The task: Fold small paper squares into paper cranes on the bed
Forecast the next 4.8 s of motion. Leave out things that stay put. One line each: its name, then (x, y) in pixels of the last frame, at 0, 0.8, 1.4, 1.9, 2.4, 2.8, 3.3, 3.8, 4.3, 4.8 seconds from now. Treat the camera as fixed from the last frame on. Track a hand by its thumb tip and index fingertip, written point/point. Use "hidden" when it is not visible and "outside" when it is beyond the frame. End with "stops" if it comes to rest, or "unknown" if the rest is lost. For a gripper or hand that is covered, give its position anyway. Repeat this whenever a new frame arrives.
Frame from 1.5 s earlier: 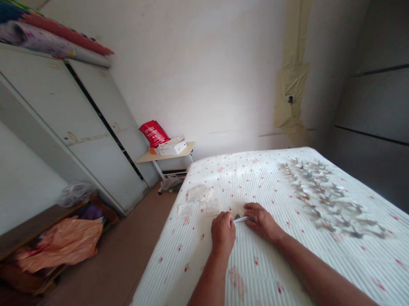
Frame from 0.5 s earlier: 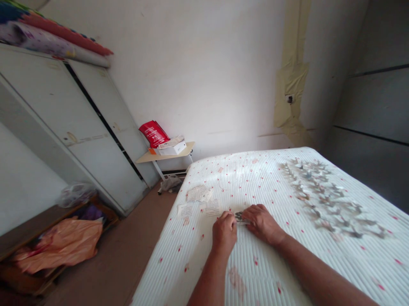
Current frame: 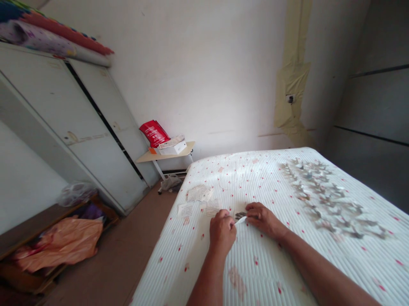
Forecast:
left hand: (231, 226)/(235, 228) (233, 223)/(234, 224) (232, 221)/(232, 224) (233, 220)/(231, 220) stops
right hand: (248, 219)/(246, 221) (248, 218)/(247, 221) (248, 215)/(250, 220) (250, 216)/(249, 218) (250, 216)/(248, 217) (250, 216)/(248, 217) (254, 217)/(252, 217) (259, 217)/(253, 217) (245, 219)/(246, 214) (252, 219)/(249, 211)

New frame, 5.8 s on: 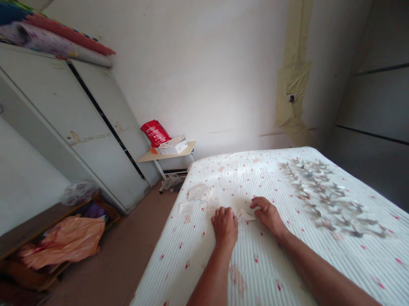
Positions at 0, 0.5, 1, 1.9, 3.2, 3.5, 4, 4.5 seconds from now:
right hand: (260, 213)/(250, 210) (250, 218)/(245, 224) (251, 219)/(245, 224) (251, 219)/(246, 224) (251, 219)/(246, 224) (251, 219)/(246, 225) (253, 220)/(246, 210) (251, 220)/(245, 213)

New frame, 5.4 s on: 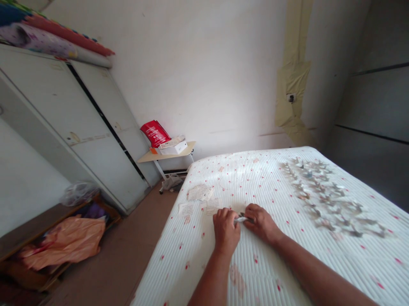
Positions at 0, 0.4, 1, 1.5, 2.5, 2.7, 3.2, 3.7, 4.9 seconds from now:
left hand: (234, 223)/(238, 221) (230, 222)/(237, 221) (227, 221)/(233, 217) (226, 221)/(231, 218) (235, 230)/(241, 227) (235, 230)/(241, 227) (233, 230)/(239, 219) (231, 221)/(235, 219) (236, 233)/(246, 219)
right hand: (248, 220)/(247, 224) (252, 218)/(244, 214) (250, 214)/(242, 203) (248, 218)/(238, 215) (257, 227)/(246, 222) (255, 229)/(246, 227) (257, 228)/(245, 220) (264, 224)/(249, 208) (251, 214)/(249, 207)

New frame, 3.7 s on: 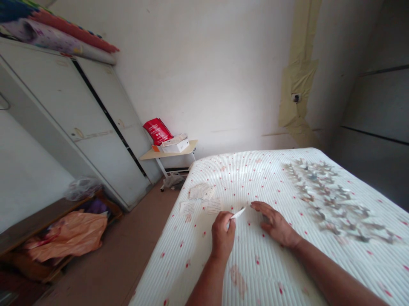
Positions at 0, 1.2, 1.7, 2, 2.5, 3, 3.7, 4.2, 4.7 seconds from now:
small white printed paper square: (239, 213) (249, 222) (249, 224) (249, 225) (246, 221) stops
left hand: (232, 220)/(236, 219) (237, 234)/(248, 219) (241, 230)/(251, 229) (240, 229)/(248, 227) (239, 222)/(241, 227) (239, 220)/(238, 220) (240, 220)/(241, 220) stops
right hand: (267, 225)/(251, 208) (254, 215)/(251, 208) (258, 218)/(251, 210) (258, 228)/(252, 222) (254, 218)/(258, 227) (253, 216)/(257, 222) (254, 216)/(251, 216) (256, 217)/(251, 219) (252, 221)/(252, 216)

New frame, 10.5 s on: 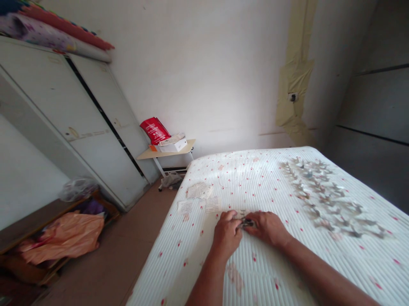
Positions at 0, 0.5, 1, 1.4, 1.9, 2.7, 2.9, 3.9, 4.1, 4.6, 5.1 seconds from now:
left hand: (237, 230)/(245, 224) (235, 221)/(240, 221) (234, 214)/(234, 217) (234, 215)/(234, 216) (234, 214)/(233, 215) (237, 216)/(236, 216) (239, 219)/(236, 215) (234, 221)/(236, 216) (233, 221)/(236, 216) (237, 218)/(235, 216) (237, 220)/(235, 216)
right hand: (248, 226)/(249, 224) (249, 217)/(249, 223) (251, 213)/(252, 217) (250, 213)/(252, 217) (251, 212)/(252, 216) (249, 214)/(248, 214) (247, 217)/(248, 214) (257, 217)/(249, 213) stops

